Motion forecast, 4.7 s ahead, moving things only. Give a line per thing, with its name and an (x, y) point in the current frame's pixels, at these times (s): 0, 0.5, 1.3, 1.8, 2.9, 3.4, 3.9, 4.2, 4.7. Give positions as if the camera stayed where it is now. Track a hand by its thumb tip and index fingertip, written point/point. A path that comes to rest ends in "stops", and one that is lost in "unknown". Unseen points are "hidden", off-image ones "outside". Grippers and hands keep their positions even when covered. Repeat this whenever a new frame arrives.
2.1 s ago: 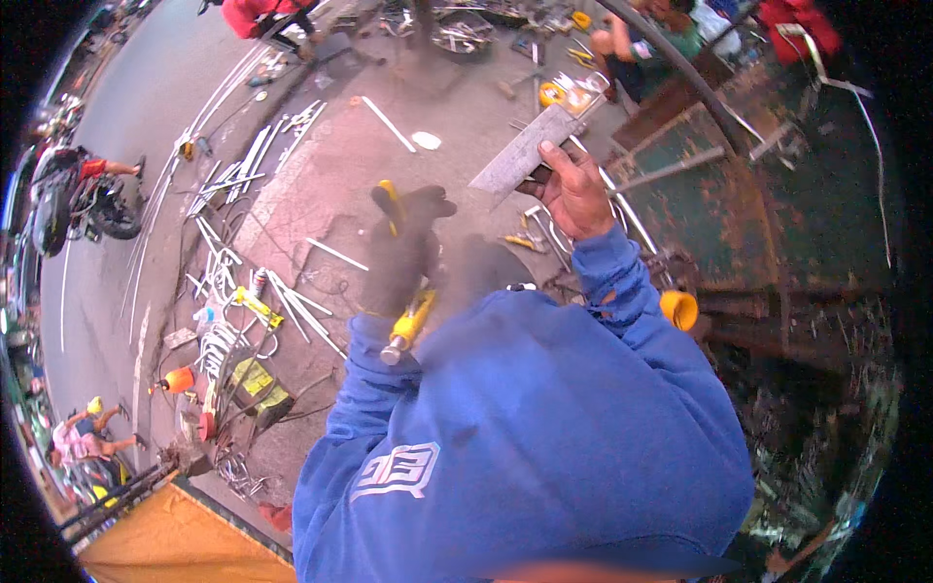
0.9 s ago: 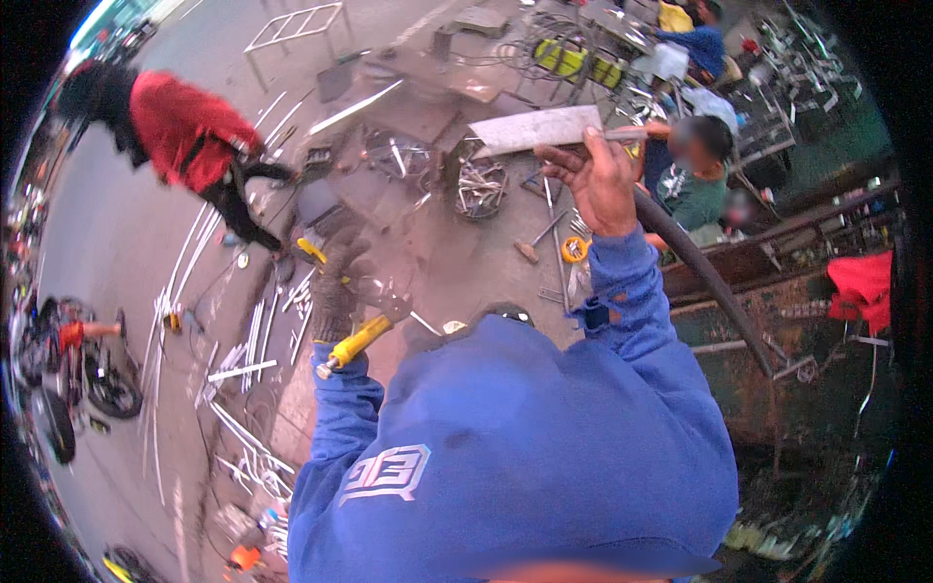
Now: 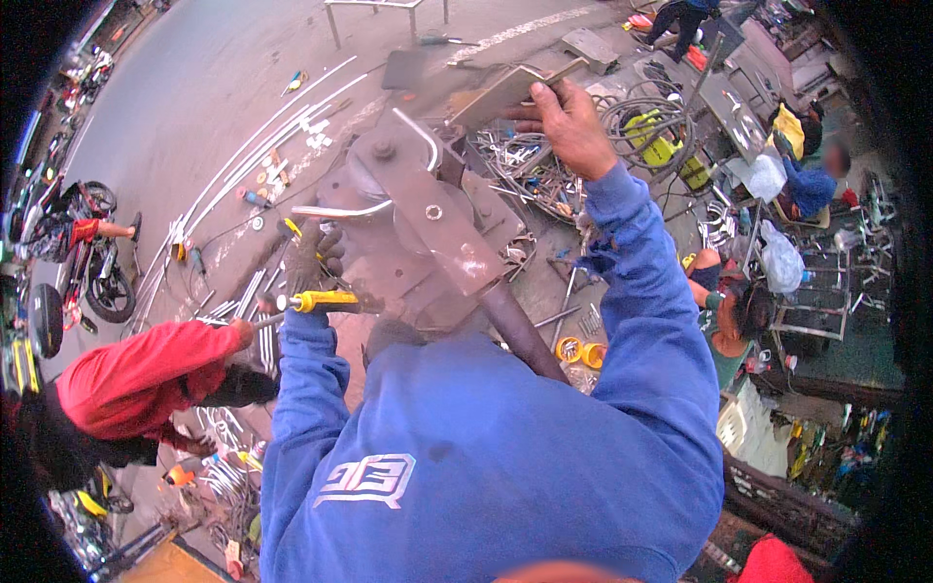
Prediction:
yellow-handled locking pliers: (341, 300) (335, 266) (344, 273) (342, 268) (343, 272) (340, 260) (350, 267) (352, 272) (352, 276)
L-shaped steel plate: (503, 96) (487, 114) (451, 152) (450, 163) (445, 155) (457, 169) (463, 160) (460, 162) (452, 157)
bent shiny metal tube: (434, 160) (434, 160) (447, 179) (451, 182) (443, 185) (449, 184) (443, 180) (447, 184) (449, 187)
left hand: (311, 222)/(320, 231) (322, 199)/(322, 213) (312, 221)/(313, 226) (316, 217)/(313, 217) (307, 215)/(307, 211) (309, 211)/(306, 211) (300, 224)/(304, 225) (307, 230)/(307, 231) (306, 233)/(306, 232)
right hand: (529, 85)/(516, 80) (507, 102)/(494, 101) (469, 152)/(454, 155) (457, 162)/(455, 162) (454, 161)/(452, 150) (447, 198)/(456, 145) (455, 182)/(472, 148) (455, 182)/(467, 148) (451, 179)/(451, 156)

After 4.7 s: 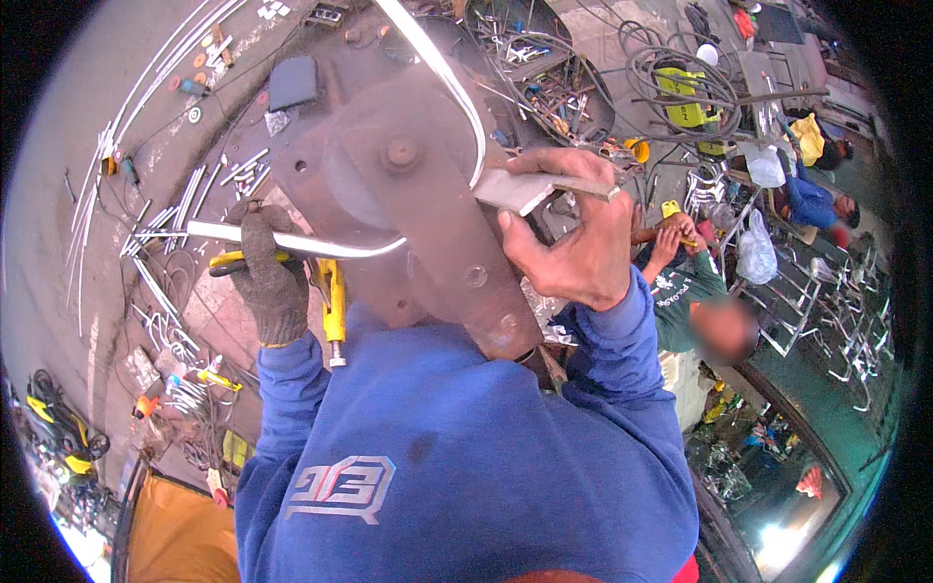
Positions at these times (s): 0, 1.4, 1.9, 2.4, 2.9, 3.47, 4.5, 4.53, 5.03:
yellow-handled locking pliers: (331, 281) (314, 287) (342, 304) (336, 301) (328, 288) (309, 320) (657, 418) (674, 406) (622, 329)
bent shiny metal tube: (480, 169) (480, 145) (483, 147) (488, 144) (481, 152) (486, 154) (478, 161) (478, 160) (464, 129)
left hand: (257, 225)/(257, 212) (257, 183)/(267, 187) (280, 197)/(301, 197) (282, 195)/(304, 201) (275, 209)/(267, 172) (288, 225)/(279, 178) (243, 181)/(297, 202) (243, 181)/(294, 201) (241, 165)/(267, 172)
right hand: (514, 217)/(522, 178) (601, 202)/(539, 103) (498, 185)/(518, 137) (496, 187)/(521, 144) (496, 194)/(523, 147) (498, 343)/(535, 276) (691, 452)/(700, 362) (702, 434)/(707, 354) (676, 342)/(664, 282)

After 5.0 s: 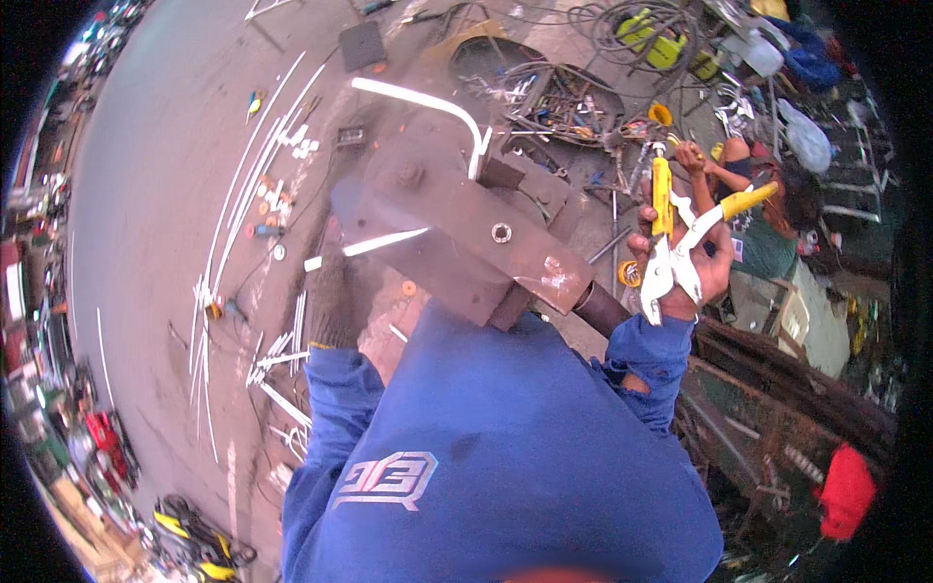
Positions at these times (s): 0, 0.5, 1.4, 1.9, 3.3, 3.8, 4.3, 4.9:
yellow-handled locking pliers: (674, 240) (714, 254) (662, 173) (656, 169) (642, 152) (649, 161) (701, 199) (696, 145)
bent shiny metal tube: (475, 160) (474, 158) (572, 205) (565, 201) (555, 194) (558, 200) (567, 222) (563, 225)
left hand: (329, 243)/(351, 246) (322, 239)/(349, 238) (386, 267)/(399, 289) (388, 269)/(399, 281) (362, 250)/(378, 279) (380, 254)/(403, 265) (395, 299)/(418, 301) (390, 317)/(395, 311)
right hand: (727, 224)/(678, 177) (757, 271)/(739, 199) (650, 187)/(652, 134) (620, 168)/(632, 146) (602, 156)/(613, 138) (610, 166)/(621, 144) (715, 159)/(709, 136) (772, 140)/(755, 98)

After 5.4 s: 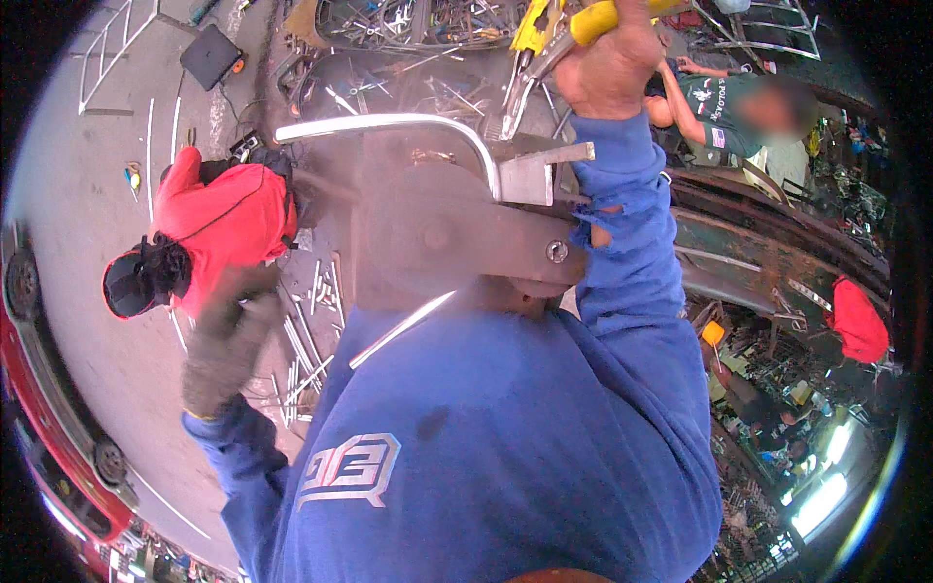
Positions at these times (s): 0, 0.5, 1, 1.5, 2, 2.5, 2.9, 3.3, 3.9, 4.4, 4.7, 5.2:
yellow-handled locking pliers: (541, 47) (528, 63) (511, 62) (521, 62) (528, 63) (549, 60) (553, 61) (542, 58) (527, 86) (544, 41) (547, 53) (534, 67)
left hand: (271, 306)/(273, 280) (301, 119)/(297, 119) (247, 123)/(287, 114) (283, 138)/(293, 120) (437, 35)/outside (570, 112)/(558, 55) (566, 96)/(556, 60) (558, 88)/(549, 54) (570, 76)/(562, 48) (555, 73)/(545, 37) (566, 83)/(555, 45) (260, 140)/(310, 127)
right hand: outside outside outside outside/(522, 11) (533, 9)/(516, 20) (540, 20)/(545, 38) outside outside outside outside outside outside

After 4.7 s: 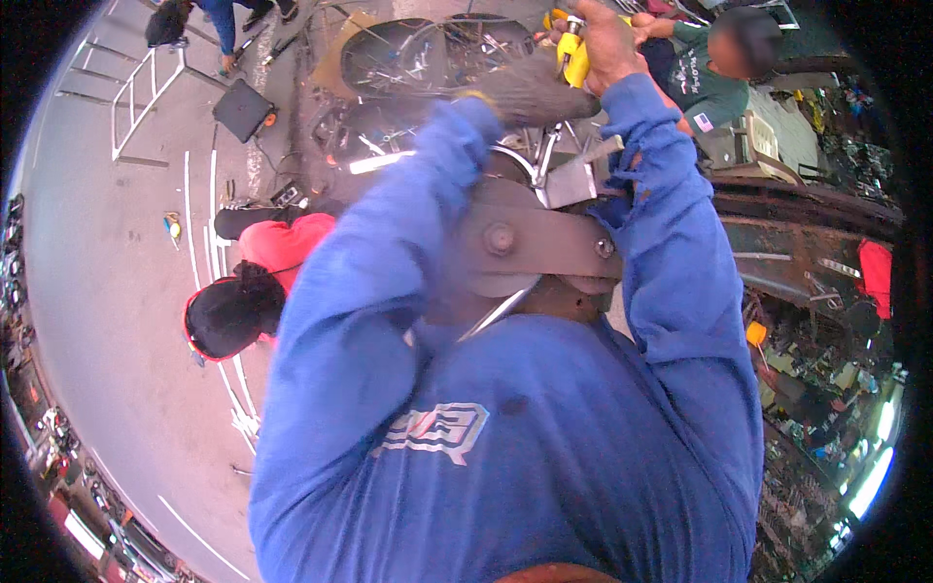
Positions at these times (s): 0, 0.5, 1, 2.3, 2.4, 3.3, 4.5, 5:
yellow-handled locking pliers: (569, 76) (570, 91) (571, 94) (561, 87) (560, 86) (552, 86) (549, 83) (545, 86)
left hand: (590, 98)/(574, 68) (320, 172)/(366, 160) (373, 153)/(394, 150) (367, 150)/(382, 147) (371, 151)/(383, 148) (377, 153)/(381, 150) (381, 157)/(383, 150) (346, 149)/(378, 149)
right hand: (575, 4)/(565, 17) (571, 7)/(575, 16) (559, 3)/(557, 16) outside/(550, 8) outside/(548, 5) outside/(540, 7) outside outside/(513, 6)

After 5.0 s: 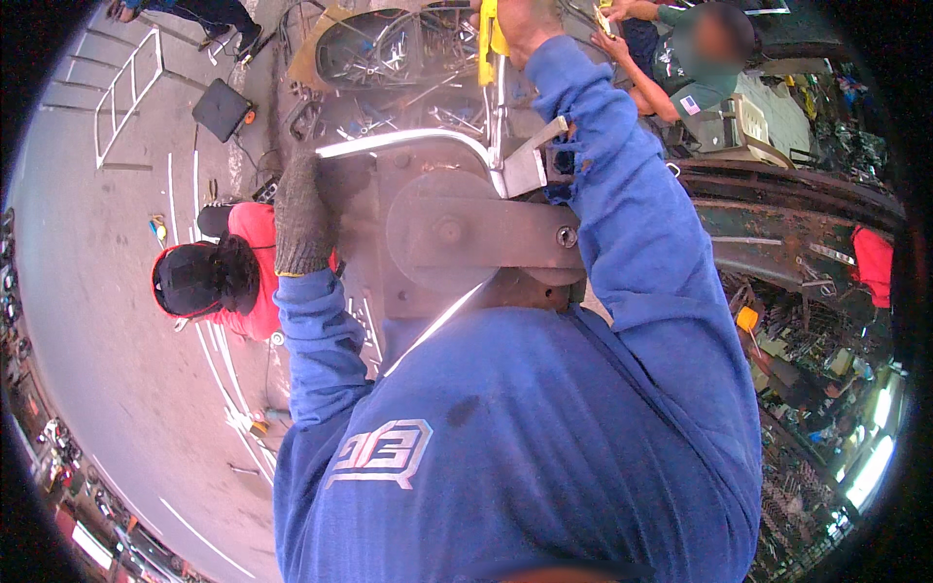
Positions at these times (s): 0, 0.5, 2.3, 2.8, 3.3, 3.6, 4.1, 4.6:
yellow-handled locking pliers: (493, 70) (502, 71) (516, 77) stops
bent shiny metal tube: (497, 175) (495, 174) (492, 172) (475, 161) (464, 145) (481, 123) (492, 110) (496, 97)
tube bender lever with long pipe handle: (576, 236) (576, 236) (576, 236) (623, 223) (605, 244) (592, 272) (539, 294) (546, 275)
left hand: (304, 149)/(339, 146) (308, 151)/(340, 145) (309, 132)/(326, 127) (306, 127)/(324, 128) (287, 123)/(300, 126) (300, 90)/(323, 86) (369, 85)/(355, 83) (383, 77)/(367, 72)
right hand: outside outside outside (729, 260)/(736, 234) (711, 312)/(724, 294) (667, 390)/(686, 378) (569, 466)/(595, 463) (574, 462)/(597, 463)

